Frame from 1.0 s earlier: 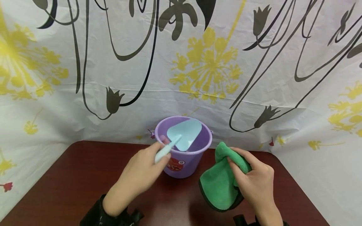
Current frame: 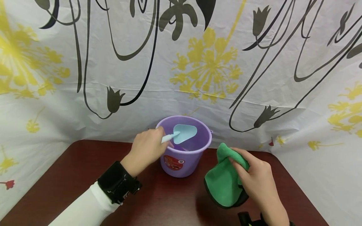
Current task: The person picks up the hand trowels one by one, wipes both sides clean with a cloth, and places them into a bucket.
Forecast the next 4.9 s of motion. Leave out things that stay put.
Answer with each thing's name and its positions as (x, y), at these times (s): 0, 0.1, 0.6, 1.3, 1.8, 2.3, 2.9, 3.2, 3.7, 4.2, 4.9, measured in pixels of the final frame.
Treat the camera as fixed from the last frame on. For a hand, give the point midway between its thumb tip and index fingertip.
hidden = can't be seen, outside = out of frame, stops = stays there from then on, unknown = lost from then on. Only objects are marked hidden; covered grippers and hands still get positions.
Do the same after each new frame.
light blue plastic hand trowel: (179, 133) (179, 133) (178, 133) (179, 137) (180, 140) (183, 144) (184, 147) stops
green cloth with black edging: (226, 177) (226, 178) (228, 180) (230, 178) (230, 179) (225, 178) (222, 181) (222, 182) (224, 184) (227, 185) (234, 186)
left hand: (167, 143) (167, 142) (170, 142) (172, 141) (175, 142) (179, 144) (179, 144) (179, 144) (182, 142) stops
right hand: (232, 155) (233, 155) (237, 157) (237, 159) (236, 160) (232, 161) (228, 162) (227, 165) (229, 167) (233, 167) (245, 168)

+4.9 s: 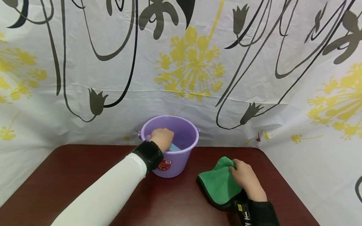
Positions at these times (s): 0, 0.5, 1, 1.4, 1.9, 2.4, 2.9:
right hand: (232, 165) (237, 167) (240, 172) (244, 174) (247, 173) (242, 166) unknown

